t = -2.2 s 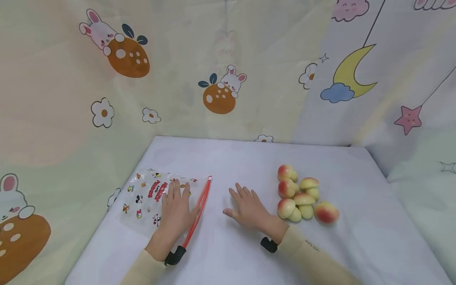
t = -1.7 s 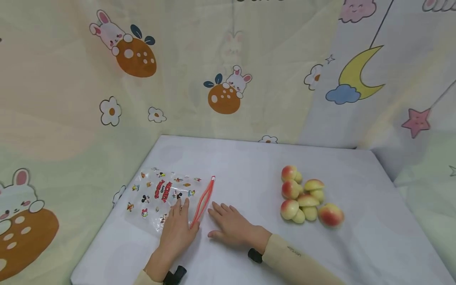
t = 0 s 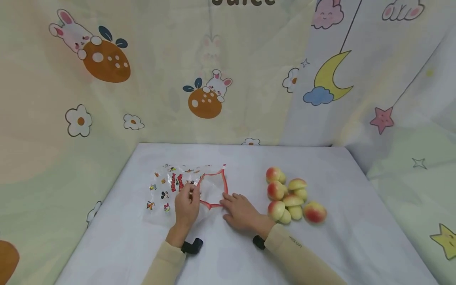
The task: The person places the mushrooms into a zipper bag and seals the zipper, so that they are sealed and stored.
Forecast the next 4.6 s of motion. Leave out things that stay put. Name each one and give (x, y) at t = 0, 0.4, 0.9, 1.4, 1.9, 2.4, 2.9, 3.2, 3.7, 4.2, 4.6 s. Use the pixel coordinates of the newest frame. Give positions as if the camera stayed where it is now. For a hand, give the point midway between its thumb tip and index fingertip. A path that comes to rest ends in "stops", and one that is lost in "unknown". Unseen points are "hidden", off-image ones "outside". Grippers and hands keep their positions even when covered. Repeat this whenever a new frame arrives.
red-capped yellow toy mushroom: (279, 211) (279, 211) (274, 211) (264, 212) (246, 207) (227, 196) (215, 197) (209, 196) (196, 199) stops
left hand: (199, 191) (200, 193) (204, 194) (204, 194) (206, 196) stops
right hand: (223, 211) (235, 208) (280, 209) (269, 213) (254, 206) (238, 195) (229, 196) (227, 198) (244, 197) (288, 191) (322, 198)

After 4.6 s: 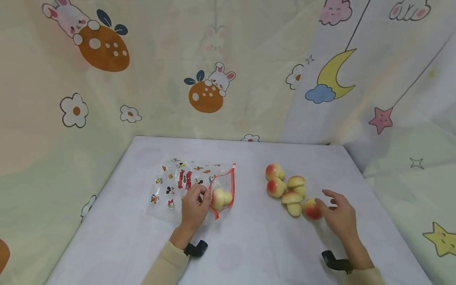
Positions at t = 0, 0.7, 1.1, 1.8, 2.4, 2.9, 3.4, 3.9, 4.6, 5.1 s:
red-capped yellow toy mushroom: (313, 209) (314, 209) (319, 198) (263, 195) (237, 197) (230, 198) (226, 199) stops
right hand: (323, 196) (318, 208) (323, 198) (266, 198) (238, 201) (231, 200) (226, 199) (232, 200) (293, 191) (306, 199)

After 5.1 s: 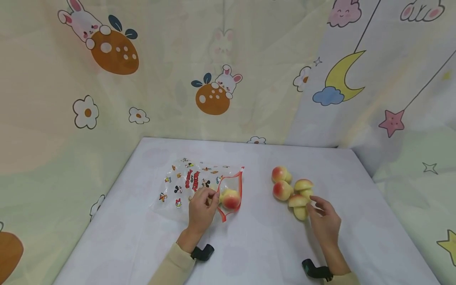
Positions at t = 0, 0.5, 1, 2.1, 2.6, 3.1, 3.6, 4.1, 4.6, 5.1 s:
red-capped yellow toy mushroom: (299, 206) (298, 206) (297, 209) (262, 204) (246, 203) (232, 199) (229, 198) stops
right hand: (314, 203) (306, 206) (304, 209) (266, 205) (250, 204) (237, 200) (232, 199) (239, 199) (268, 188) (290, 184)

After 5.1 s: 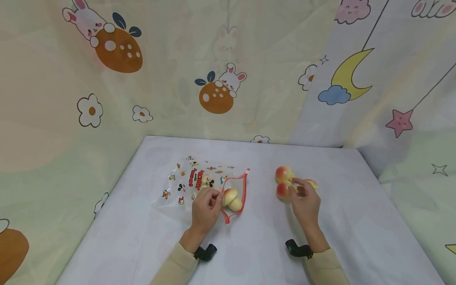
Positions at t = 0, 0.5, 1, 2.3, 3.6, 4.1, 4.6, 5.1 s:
red-capped yellow toy mushroom: (284, 191) (285, 189) (284, 191) (251, 197) (236, 204) stops
right hand: (294, 185) (289, 187) (288, 191) (252, 199) (237, 205) (240, 204) (273, 190) (309, 186)

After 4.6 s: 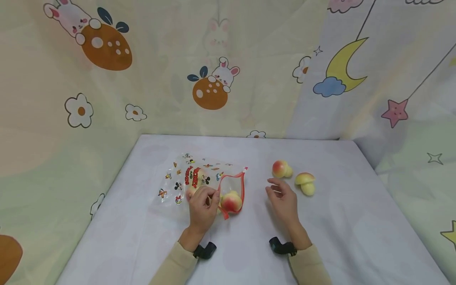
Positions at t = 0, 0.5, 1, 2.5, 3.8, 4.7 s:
red-capped yellow toy mushroom: (306, 183) (305, 182) (305, 182) (263, 192) (235, 201) (228, 204)
right hand: (270, 185) (306, 180) (311, 183) (268, 193) (237, 205) (262, 189)

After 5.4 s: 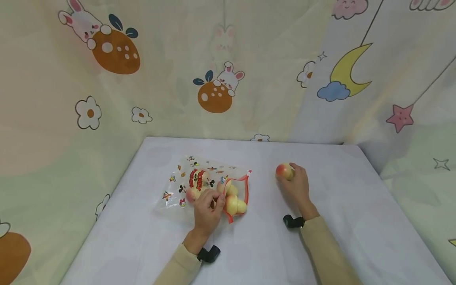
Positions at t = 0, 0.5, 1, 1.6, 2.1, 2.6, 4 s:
clear cartoon-print zipper bag: (202, 188) (202, 188) (202, 187) (202, 188) (201, 187) (201, 188) (205, 199)
red-capped yellow toy mushroom: (285, 172) (281, 177) (262, 194) (247, 202) (239, 203) (231, 201) (234, 205)
left hand: (224, 199) (224, 199) (224, 199) (224, 198) (224, 199) (225, 200) (240, 195)
right hand: (288, 171) (283, 177) (263, 194) (248, 204) (239, 204) (230, 203) (252, 171)

